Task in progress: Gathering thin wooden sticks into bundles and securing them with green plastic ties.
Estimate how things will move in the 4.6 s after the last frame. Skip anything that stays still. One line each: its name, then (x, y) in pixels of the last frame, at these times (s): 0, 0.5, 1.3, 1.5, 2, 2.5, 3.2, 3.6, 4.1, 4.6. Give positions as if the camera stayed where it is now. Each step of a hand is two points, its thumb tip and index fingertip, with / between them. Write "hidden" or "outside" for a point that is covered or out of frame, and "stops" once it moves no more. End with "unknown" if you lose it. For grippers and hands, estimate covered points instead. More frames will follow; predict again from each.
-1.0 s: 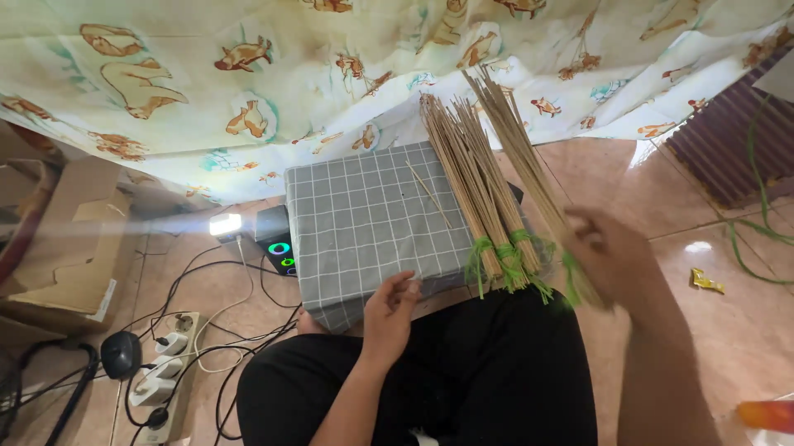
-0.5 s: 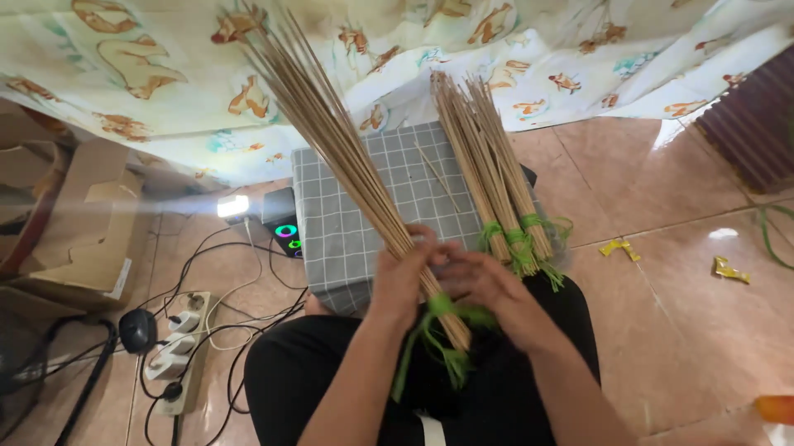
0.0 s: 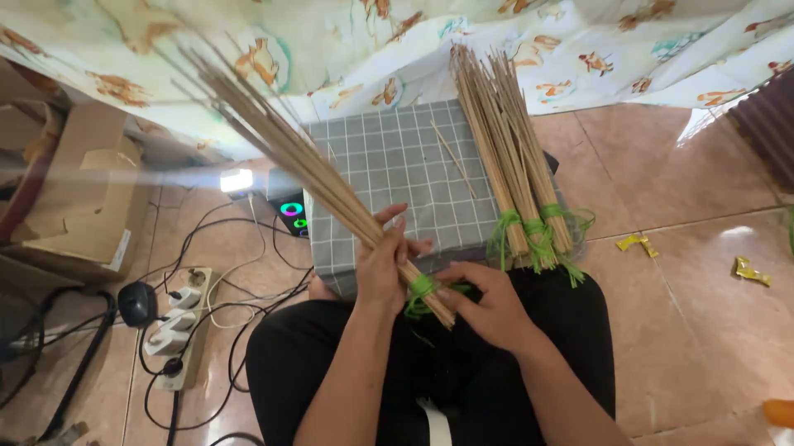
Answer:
wooden stick bundle with green tie: (329, 188) (310, 185) (336, 179) (347, 196) (222, 183) (274, 169) (251, 167) (245, 188) (317, 162) (393, 155)
left hand: (399, 219)/(401, 204) (375, 226)/(374, 214) (389, 233)/(387, 220) (398, 231)/(394, 215) (332, 224)/(316, 206) (374, 230)/(369, 212) (367, 228)/(359, 213) (347, 221)/(337, 217) (400, 220)/(392, 201) (434, 199)/(436, 197)
right hand: (440, 290)/(434, 275) (431, 313)/(426, 307) (439, 298)/(427, 292) (452, 283)/(451, 279) (410, 306)/(412, 271) (402, 310)/(394, 267) (448, 276)/(438, 261) (413, 291)/(411, 269) (430, 270)/(423, 238) (436, 273)/(433, 241)

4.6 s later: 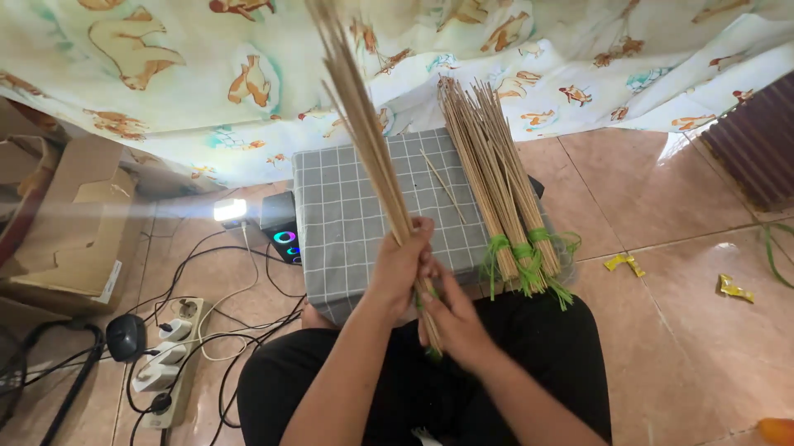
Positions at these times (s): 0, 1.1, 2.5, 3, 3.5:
wooden stick bundle with green tie: (385, 183) (405, 196) (402, 202) stops
left hand: (425, 226)/(426, 224) (422, 225)/(397, 211) (387, 240)/(362, 217) (388, 240)/(363, 218) (475, 375)/(445, 369)
right hand: (428, 298)/(425, 266) (413, 298)/(420, 254) (423, 231)/(431, 208) (423, 232)/(434, 207) (474, 228)/(470, 211)

